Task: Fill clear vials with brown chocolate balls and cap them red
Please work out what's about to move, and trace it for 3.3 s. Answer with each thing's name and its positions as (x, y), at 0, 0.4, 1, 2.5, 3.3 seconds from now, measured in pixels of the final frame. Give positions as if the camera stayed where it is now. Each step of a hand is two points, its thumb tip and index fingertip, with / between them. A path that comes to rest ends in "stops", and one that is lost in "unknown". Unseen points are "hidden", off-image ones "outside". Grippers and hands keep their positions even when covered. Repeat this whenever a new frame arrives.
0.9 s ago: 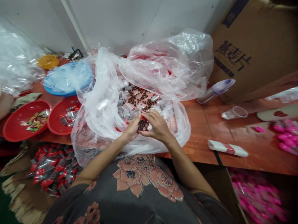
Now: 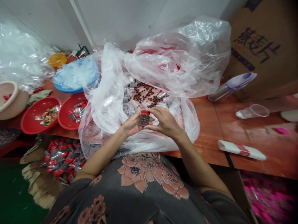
clear plastic vial: (144, 121) (132, 113) (133, 112) (143, 120) (139, 125)
red flip cap: (145, 113) (134, 104) (134, 104) (146, 112) (141, 118)
left hand: (142, 107)/(150, 116) (126, 101)/(138, 102) (128, 102)/(138, 102) (142, 106)/(150, 112) (139, 110)/(144, 119)
right hand: (145, 127)/(145, 109) (154, 106)/(151, 100) unknown

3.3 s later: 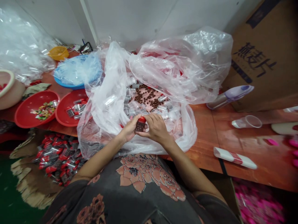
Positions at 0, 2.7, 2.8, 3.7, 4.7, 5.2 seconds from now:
right hand: (138, 130)/(142, 117) (160, 100)/(159, 100) (160, 99)/(159, 101) (146, 102)/(142, 101) (148, 98)/(143, 95) (153, 104)/(150, 101)

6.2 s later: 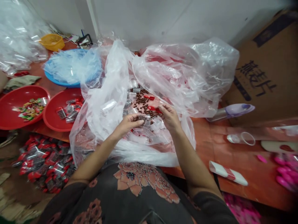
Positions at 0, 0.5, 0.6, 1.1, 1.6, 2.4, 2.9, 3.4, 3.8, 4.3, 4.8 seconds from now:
clear plastic vial: (140, 119) (146, 127) (147, 127) (148, 131) (147, 131) (145, 138) (148, 140) (146, 139) (88, 100) hidden hidden
red flip cap: (153, 109) (151, 124) (152, 126) (153, 129) (152, 128) (149, 130) (150, 131) (148, 131) (91, 96) hidden hidden
left hand: (145, 122)/(147, 117) (150, 132)/(154, 124) (151, 133)/(154, 125) (152, 134)/(155, 126) (153, 134)/(155, 127) (147, 124)/(154, 124) (145, 120)/(156, 134) (149, 126)/(152, 128) (88, 94)/(93, 90) (86, 94)/(81, 87) (146, 121)/(147, 121)
right hand: (158, 106)/(157, 107) (154, 131)/(153, 124) (156, 131)/(154, 124) (153, 135)/(151, 125) (145, 139)/(149, 125) (157, 132)/(159, 125) (141, 142)/(150, 124) (139, 142)/(144, 129) (153, 121)/(150, 117) (148, 116)/(147, 110) (162, 111)/(160, 111)

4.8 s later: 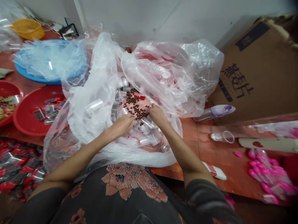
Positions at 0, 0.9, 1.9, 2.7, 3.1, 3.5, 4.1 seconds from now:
clear plastic vial: (132, 116) (134, 111) (136, 114) (126, 115) (134, 127) (135, 134) (136, 142)
red flip cap: (141, 98) (141, 98) (141, 98) (142, 96) (140, 122) (140, 134) (141, 139)
left hand: (135, 122)/(137, 123) (129, 109)/(135, 99) (138, 120)/(139, 110) (130, 119)/(132, 112) (137, 131)/(140, 124) (139, 141)/(143, 135) (140, 144)/(142, 129)
right hand: (152, 111)/(150, 111) (138, 113)/(133, 110) (138, 117)/(140, 108) (141, 100)/(139, 96) (141, 122)/(145, 120) (142, 137)/(141, 131) (145, 143)/(140, 139)

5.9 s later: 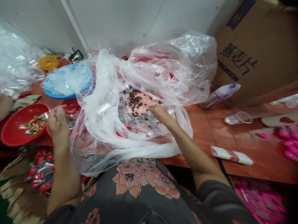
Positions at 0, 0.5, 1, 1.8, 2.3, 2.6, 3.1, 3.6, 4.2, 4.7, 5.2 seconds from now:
clear plastic vial: (48, 115) (67, 115) hidden hidden hidden hidden hidden hidden hidden hidden hidden
clear plastic vial: hidden hidden hidden (135, 109) (132, 111) (131, 112) (136, 116) (139, 116) (128, 105) (127, 95) (129, 98)
left hand: (64, 108)/(69, 106) (73, 113)/(68, 109) (86, 116)/(84, 109) (138, 116)/(136, 105) (135, 114)/(136, 108) (132, 112)/(135, 108) (141, 120)/(142, 113) (144, 121)/(146, 114) (133, 111)/(134, 103) (133, 101)/(133, 94) (130, 102)/(134, 98)
right hand: (150, 113)/(145, 112) (153, 104)/(150, 103) unknown

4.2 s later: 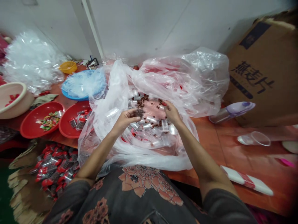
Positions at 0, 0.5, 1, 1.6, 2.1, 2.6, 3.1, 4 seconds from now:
clear plastic vial: (137, 113) (137, 103) (139, 107) (146, 126) (146, 133) (146, 141) (145, 141) (136, 136)
red flip cap: hidden (167, 106) (162, 106) (152, 122) (149, 128) (147, 134) (149, 133) (139, 127)
left hand: (142, 119)/(143, 112) (143, 110)/(143, 103) (140, 110)/(143, 106) (149, 131)/(152, 124) (149, 137)/(151, 130) (146, 126)/(149, 132) (146, 127)/(154, 132) (139, 120)/(145, 127)
right hand: (165, 108)/(161, 102) (174, 99)/(169, 96) (162, 107)/(160, 104) (155, 125)/(152, 120) (144, 141)/(147, 125) (143, 145)/(145, 130) (154, 134)/(153, 128) (152, 120)/(149, 121)

